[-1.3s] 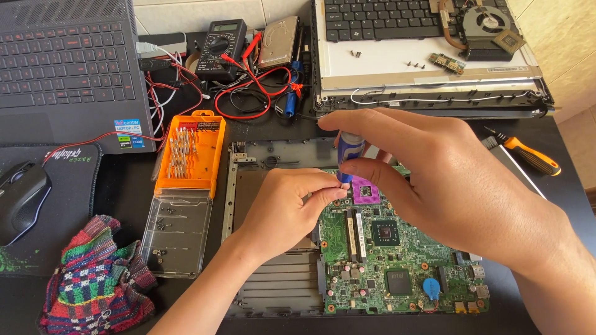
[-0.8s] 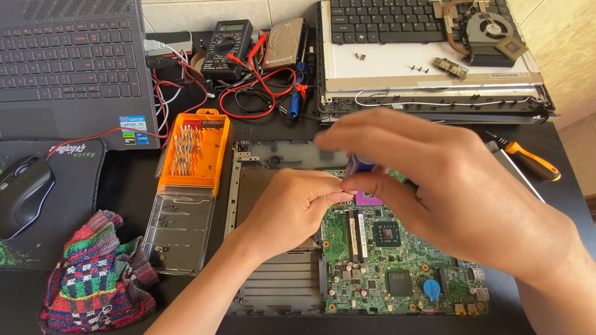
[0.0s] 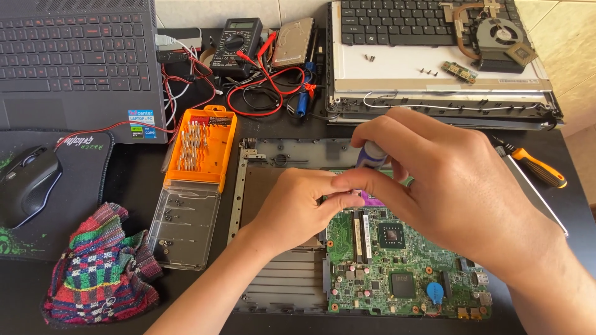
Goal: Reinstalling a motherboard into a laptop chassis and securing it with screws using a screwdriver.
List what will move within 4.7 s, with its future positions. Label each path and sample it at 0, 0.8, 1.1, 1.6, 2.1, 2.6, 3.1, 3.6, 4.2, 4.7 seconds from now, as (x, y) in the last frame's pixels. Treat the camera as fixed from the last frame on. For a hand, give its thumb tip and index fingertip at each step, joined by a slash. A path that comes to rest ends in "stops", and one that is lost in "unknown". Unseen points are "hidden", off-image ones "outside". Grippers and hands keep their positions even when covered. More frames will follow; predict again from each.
blue and silver precision screwdriver: (369, 162) (362, 181) (366, 181) (361, 180) (364, 183) (361, 185) (367, 175) (362, 179) (347, 184) (358, 172)
left hand: (359, 199)/(361, 202) (351, 193)/(320, 214) (343, 191)/(322, 210) (340, 192)/(320, 213) (347, 192)/(324, 212) (345, 194)/(321, 212) (361, 199)/(360, 202) (350, 195)/(356, 210) (331, 198)/(339, 197) (325, 203)/(332, 204)
right hand: (352, 169)/(362, 144) (356, 184)/(324, 156) (354, 203)/(326, 132) (349, 199)/(325, 152) (354, 199)/(329, 153) (347, 203)/(323, 155) (360, 180)/(338, 140) (353, 187)/(343, 154) (337, 204)/(370, 194) (338, 182)/(370, 168)

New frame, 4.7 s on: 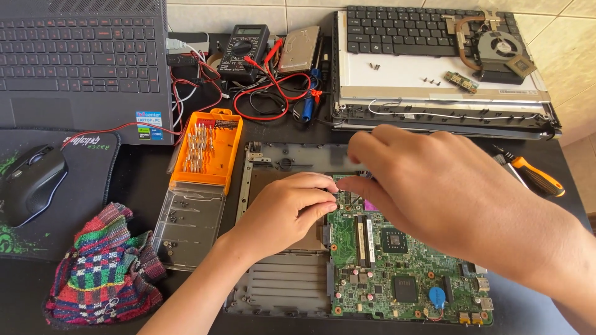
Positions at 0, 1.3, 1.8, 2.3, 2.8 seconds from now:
blue and silver precision screwdriver: (366, 175) hidden (369, 183) stops
right hand: (346, 185)/(377, 172) (353, 199)/(373, 185) (363, 192)/(387, 193) (357, 188)/(392, 194) (353, 186)/(389, 193)

